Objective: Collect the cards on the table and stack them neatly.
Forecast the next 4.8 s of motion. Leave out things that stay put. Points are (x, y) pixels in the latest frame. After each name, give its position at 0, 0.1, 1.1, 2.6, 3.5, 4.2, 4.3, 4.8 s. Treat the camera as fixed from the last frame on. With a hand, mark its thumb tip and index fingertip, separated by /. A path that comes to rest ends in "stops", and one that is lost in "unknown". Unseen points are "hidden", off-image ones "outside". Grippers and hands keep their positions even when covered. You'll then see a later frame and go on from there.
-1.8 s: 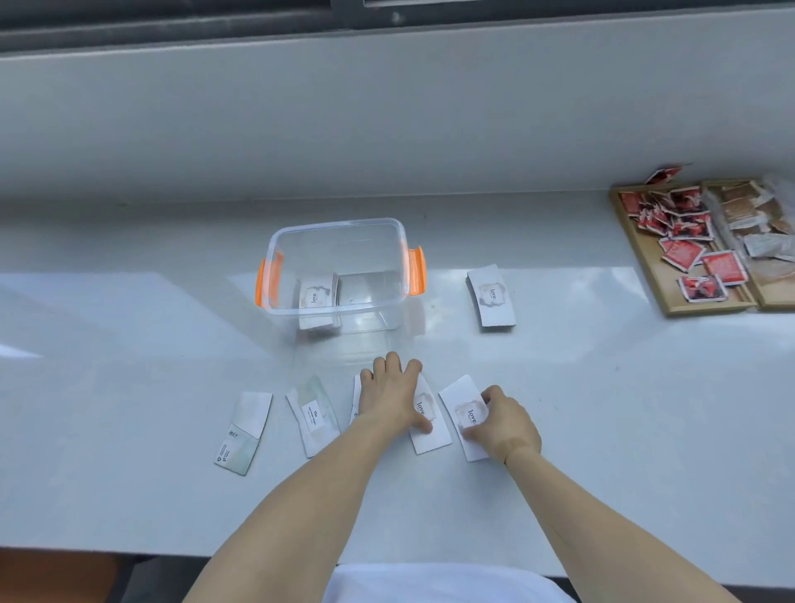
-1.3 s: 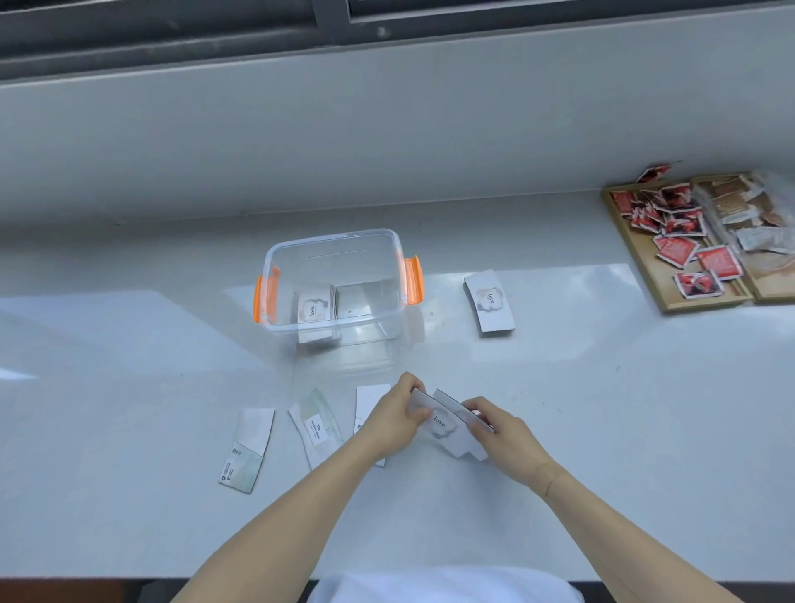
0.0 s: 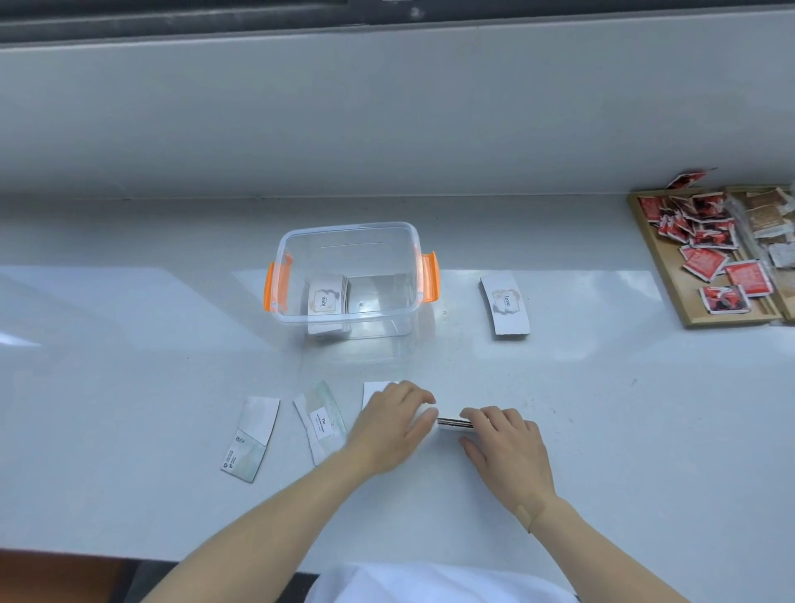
white and pale green card: (373, 395) (373, 395) (399, 409) hidden hidden hidden hidden hidden
pale green card with white label: (322, 423) (322, 423) (322, 423) (322, 423) (324, 433) (416, 403) (437, 413) hidden
left hand: (425, 411)/(429, 399) (395, 414)/(412, 389) (370, 385)/(374, 386) (427, 437)/(447, 405) (312, 426)/(330, 396) (391, 394)/(396, 393) (407, 402)/(413, 399) (439, 441)/(470, 417)
right hand: (468, 444)/(468, 422) (469, 443)/(467, 415) (460, 445)/(468, 397) (464, 443)/(474, 414) (465, 435)/(473, 409) (454, 446)/(468, 391) stops

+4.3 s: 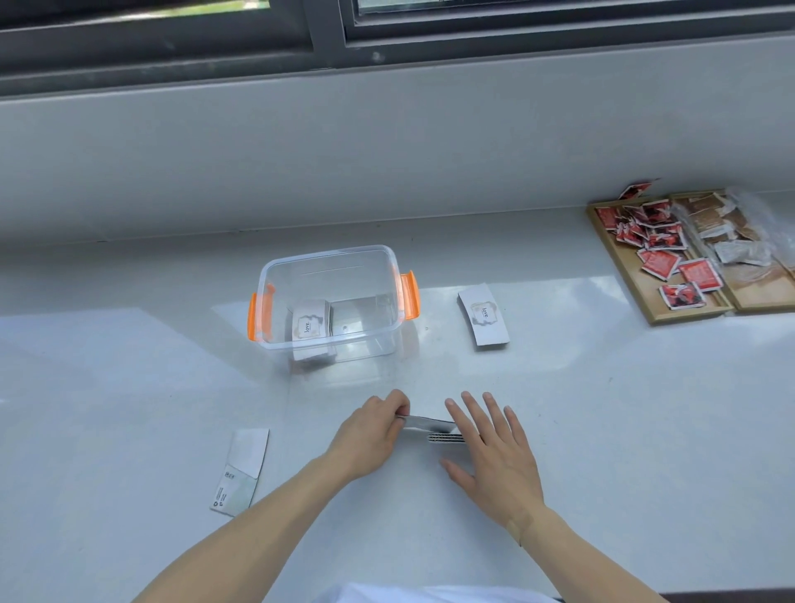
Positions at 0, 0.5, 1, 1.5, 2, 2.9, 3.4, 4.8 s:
white 'love' card: (450, 440) (449, 437) (458, 437) (447, 441) (448, 440) (445, 448) (436, 433) (449, 413)
white and pale green card: (241, 471) (241, 471) (241, 471) (241, 471) (241, 471) (224, 493) (225, 499) hidden
left hand: (397, 419)/(403, 415) (431, 455)/(459, 428) (445, 455)/(467, 425) (374, 449)/(390, 415) (228, 466)/(297, 437) (244, 498)/(235, 449) (214, 507)/(233, 457) (439, 426)/(454, 402)
right hand: (447, 461)/(455, 402) (448, 459)/(454, 402) (451, 459)/(464, 402) (463, 464)/(449, 413) (465, 464)/(448, 412) (466, 469)/(456, 430) (483, 450)/(456, 427) (455, 426)/(452, 379)

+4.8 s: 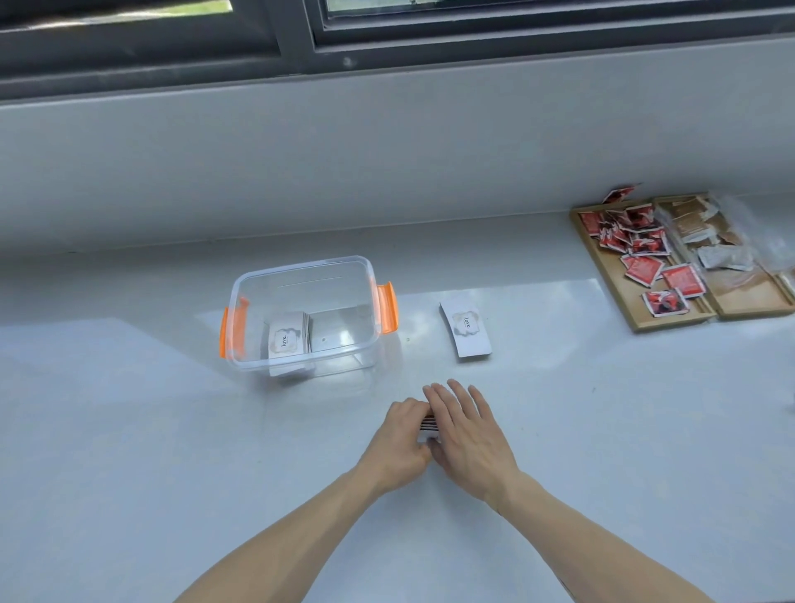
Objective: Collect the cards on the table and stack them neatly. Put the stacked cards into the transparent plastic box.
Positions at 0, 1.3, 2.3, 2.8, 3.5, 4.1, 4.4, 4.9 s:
white 'love' card: (430, 429) (472, 358) (463, 316) (464, 322) (424, 423) (355, 475) (352, 472) (349, 473)
left hand: (419, 443)/(435, 417) (461, 362)/(458, 348) (462, 313)/(443, 313) (462, 336)/(450, 326) (405, 451)/(406, 399) (339, 486)/(347, 455) (339, 486)/(345, 456) (271, 466)/(269, 432)
right hand: (435, 442)/(433, 394) (485, 351)/(479, 333) (472, 308)/(487, 301) (464, 330)/(474, 318) (445, 437)/(423, 409) (375, 491)/(357, 463) (356, 496)/(366, 460) (364, 494)/(368, 466)

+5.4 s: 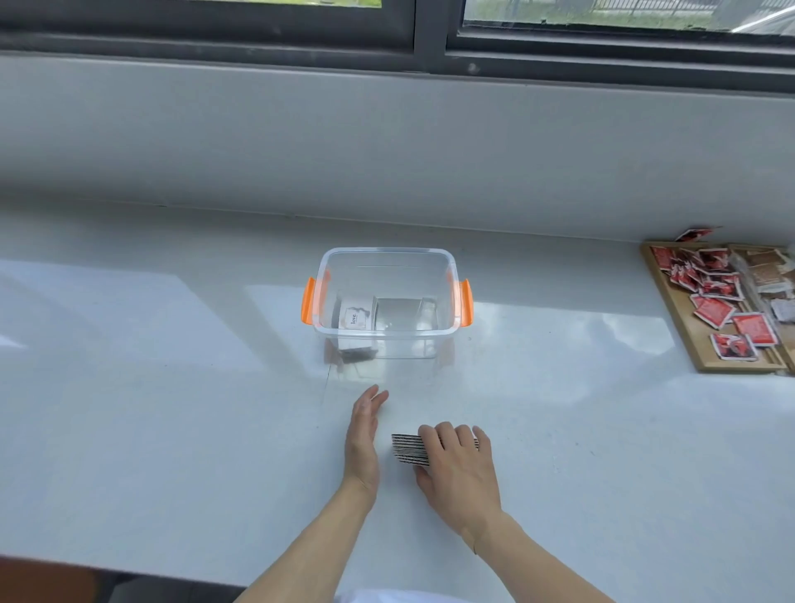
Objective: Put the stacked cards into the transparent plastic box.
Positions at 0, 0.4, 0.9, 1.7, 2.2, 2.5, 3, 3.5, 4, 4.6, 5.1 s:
white 'love' card: (414, 451) (422, 450) (429, 450) (453, 450) (453, 452) (440, 453) (436, 451) (430, 455) (446, 435) (440, 431) (445, 429)
left hand: (374, 403)/(387, 388) (400, 398)/(420, 397) (430, 469)/(440, 422) (427, 466)/(433, 435) (425, 466)/(430, 436) (425, 466)/(429, 437) (421, 464)/(428, 438) (413, 466)/(424, 438) (425, 444)/(439, 400) (439, 448)/(428, 378) (444, 463)/(443, 396)
right hand: (425, 478)/(431, 450) (427, 471)/(442, 450) (435, 477)/(435, 446) (472, 483)/(491, 423) (464, 488)/(475, 424) (448, 477)/(445, 430) (445, 463)/(448, 442) (447, 492)/(445, 458) (434, 451)/(441, 425) (428, 446)/(433, 422) (430, 443)/(433, 416)

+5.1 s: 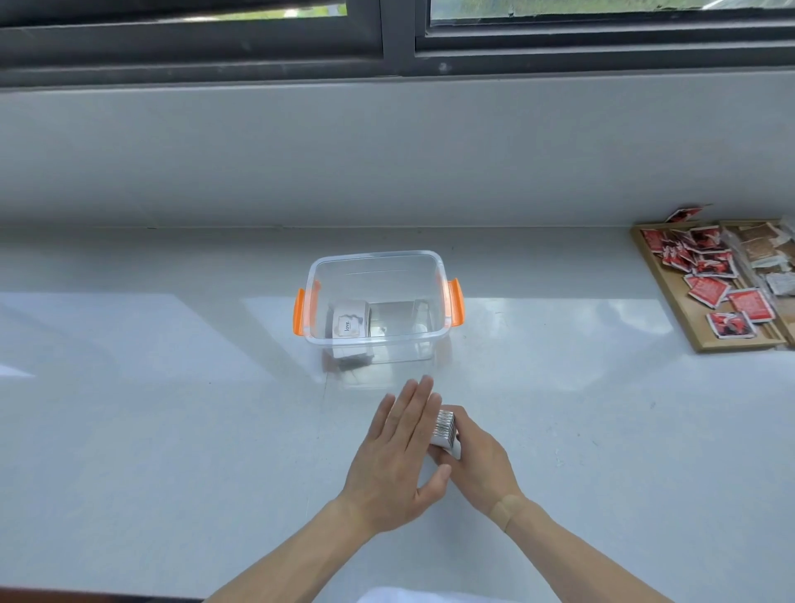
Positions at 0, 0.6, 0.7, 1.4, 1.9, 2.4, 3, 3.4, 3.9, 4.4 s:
white 'love' card: (443, 430) (448, 440) (447, 437) (423, 451) (384, 356) (373, 293) (406, 318) stops
left hand: (444, 465)/(438, 398) (434, 475)/(440, 408) (433, 472)/(442, 407) (409, 452)/(408, 430) (367, 355)/(371, 344) (366, 283)/(357, 287) (402, 308)/(392, 312) (403, 314)/(397, 314) (393, 317)/(390, 326) (400, 323)/(394, 322)
right hand: (430, 446)/(430, 418) (431, 452)/(436, 419) (433, 449)/(442, 418) (425, 454)/(427, 432) (442, 314)/(443, 299) (398, 302)/(417, 256) (391, 300)/(411, 246) (390, 302)/(416, 243) stops

